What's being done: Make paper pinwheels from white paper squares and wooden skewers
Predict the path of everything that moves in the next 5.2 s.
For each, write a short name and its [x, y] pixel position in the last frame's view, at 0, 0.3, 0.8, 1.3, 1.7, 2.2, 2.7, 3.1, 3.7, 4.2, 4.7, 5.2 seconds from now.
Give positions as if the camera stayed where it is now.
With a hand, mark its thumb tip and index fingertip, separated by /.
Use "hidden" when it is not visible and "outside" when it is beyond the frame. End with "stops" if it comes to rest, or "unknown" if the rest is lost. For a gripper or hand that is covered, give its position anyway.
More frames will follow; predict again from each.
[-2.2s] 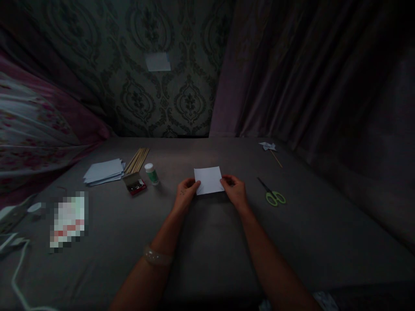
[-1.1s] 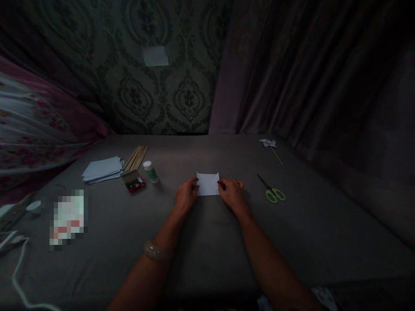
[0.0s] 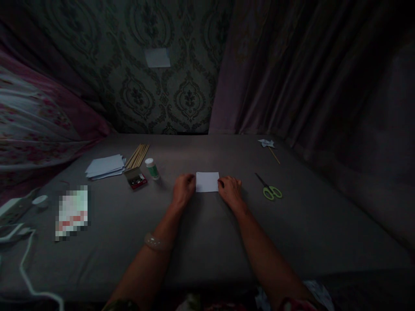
green and white glue stick: [152, 169] [152, 169] [152, 169] [151, 170] [150, 171] [174, 169] [204, 176] [201, 174] [206, 174] [220, 164] [229, 166] [217, 170]
left hand: [193, 179]/[195, 178] [170, 167]/[171, 166] [145, 170]/[144, 167] [152, 175]/[147, 166] [156, 170]/[150, 168] [178, 169]/[174, 163] [201, 179]/[204, 170] [204, 177]/[200, 171] [209, 178]/[203, 174] [210, 198]/[208, 188] stops
right hand: [220, 182]/[217, 182] [212, 184]/[209, 184] [210, 188]/[207, 184] [210, 187]/[207, 184] [211, 185]/[207, 182] [212, 181]/[208, 181] [214, 172]/[212, 174] [210, 182]/[208, 172] [209, 182]/[209, 175] [225, 171]/[224, 168] [239, 164]/[237, 168] [214, 161]/[215, 163]

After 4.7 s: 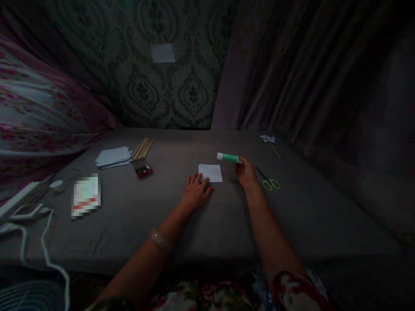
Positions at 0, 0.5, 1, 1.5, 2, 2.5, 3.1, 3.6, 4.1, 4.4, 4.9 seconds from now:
green and white glue stick: [230, 158] [218, 161] [211, 163] stops
right hand: [240, 156]/[238, 160] [216, 153]/[217, 155] [207, 157]/[209, 157] [204, 166]/[208, 163] [206, 167]/[209, 164] [208, 168]/[208, 164] [207, 167]/[210, 165] [206, 168]/[210, 165] [207, 169]/[208, 164] stops

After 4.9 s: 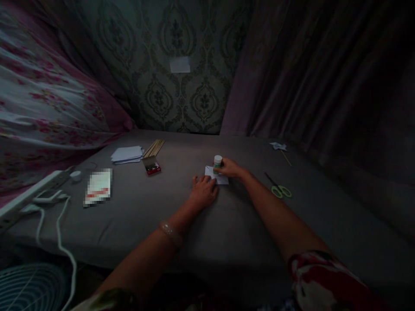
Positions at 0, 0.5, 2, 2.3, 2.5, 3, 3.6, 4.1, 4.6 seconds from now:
green and white glue stick: [218, 164] [219, 164] [219, 166] [219, 166] [220, 165] [232, 164] [219, 164] stops
right hand: [213, 170]/[212, 166] [213, 168]/[217, 164] [213, 171]/[217, 167] [215, 173]/[214, 168] [218, 170]/[217, 166] [225, 165]/[228, 166] [213, 169]/[216, 166] stops

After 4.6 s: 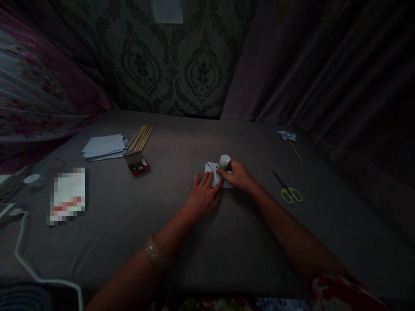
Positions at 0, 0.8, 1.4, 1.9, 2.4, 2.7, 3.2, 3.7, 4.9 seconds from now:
green and white glue stick: [224, 164] [222, 163] [221, 165] [223, 165] [249, 157] [232, 162] [221, 164] hidden [221, 164]
right hand: [216, 171]/[217, 166] [216, 171]/[217, 166] [217, 172]/[217, 166] [218, 171]/[218, 165] [244, 154]/[245, 158] [225, 165]/[228, 164] [217, 171]/[216, 166] unknown

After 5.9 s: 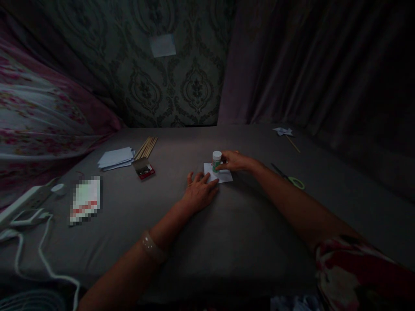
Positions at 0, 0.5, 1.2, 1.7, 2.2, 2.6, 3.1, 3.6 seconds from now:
green and white glue stick: [217, 162] [239, 147] [219, 160] [204, 173] [183, 163] [177, 163] [167, 163] [188, 165]
left hand: [217, 189]/[218, 181] [216, 189]/[218, 181] [207, 171]/[205, 166] [210, 175]/[208, 163] [190, 164]/[186, 158] [184, 162]/[179, 158] [174, 160]/[170, 156] [193, 167]/[189, 160]
right hand: [215, 170]/[215, 166] [235, 147]/[236, 152] [225, 158]/[225, 161] [209, 166]/[205, 171] [226, 171]/[220, 170] [220, 177]/[215, 175] [223, 172]/[221, 173] [219, 170]/[219, 172]

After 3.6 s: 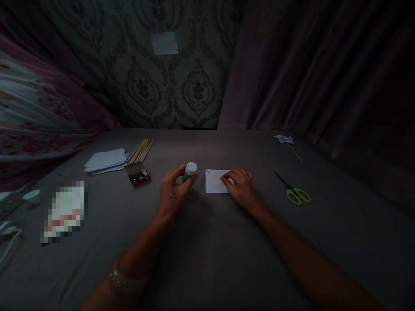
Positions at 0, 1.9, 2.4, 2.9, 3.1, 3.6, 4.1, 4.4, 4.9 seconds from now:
green and white glue stick: [189, 173] [201, 181] [179, 174] [160, 168] [153, 165] stops
left hand: [195, 176]/[191, 167] [205, 185]/[203, 176] unknown
right hand: [223, 178]/[222, 180] [209, 181]/[210, 181] [224, 181]/[216, 175] [225, 186]/[220, 184] [220, 186]/[220, 184] [218, 188]/[220, 186] [228, 177]/[228, 180] [237, 173]/[235, 176] [226, 181]/[229, 180]

